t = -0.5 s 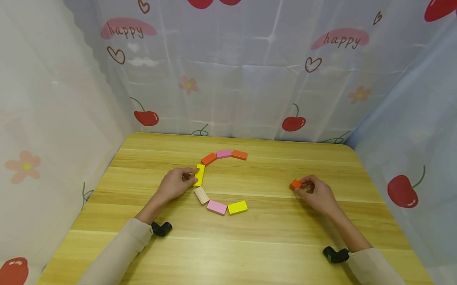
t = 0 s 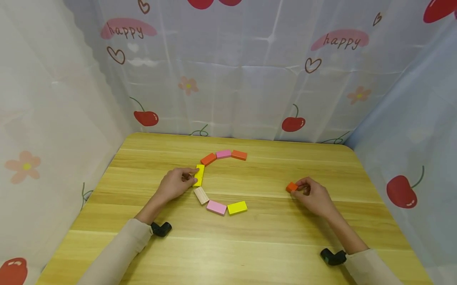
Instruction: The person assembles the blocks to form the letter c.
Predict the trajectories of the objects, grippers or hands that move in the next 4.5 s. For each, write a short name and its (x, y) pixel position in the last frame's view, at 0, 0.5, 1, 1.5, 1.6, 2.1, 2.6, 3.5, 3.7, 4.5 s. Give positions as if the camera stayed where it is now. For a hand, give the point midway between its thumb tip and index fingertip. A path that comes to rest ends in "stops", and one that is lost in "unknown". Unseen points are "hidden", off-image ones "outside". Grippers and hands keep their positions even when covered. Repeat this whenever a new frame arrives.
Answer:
orange rectangular block: (292, 187) (287, 189) (278, 190) (272, 193) (271, 194) (264, 196) (257, 198) (252, 199) stops
right hand: (296, 188) (290, 191) (282, 192) (276, 196) (274, 197) (268, 199) (261, 200) (252, 202) stops

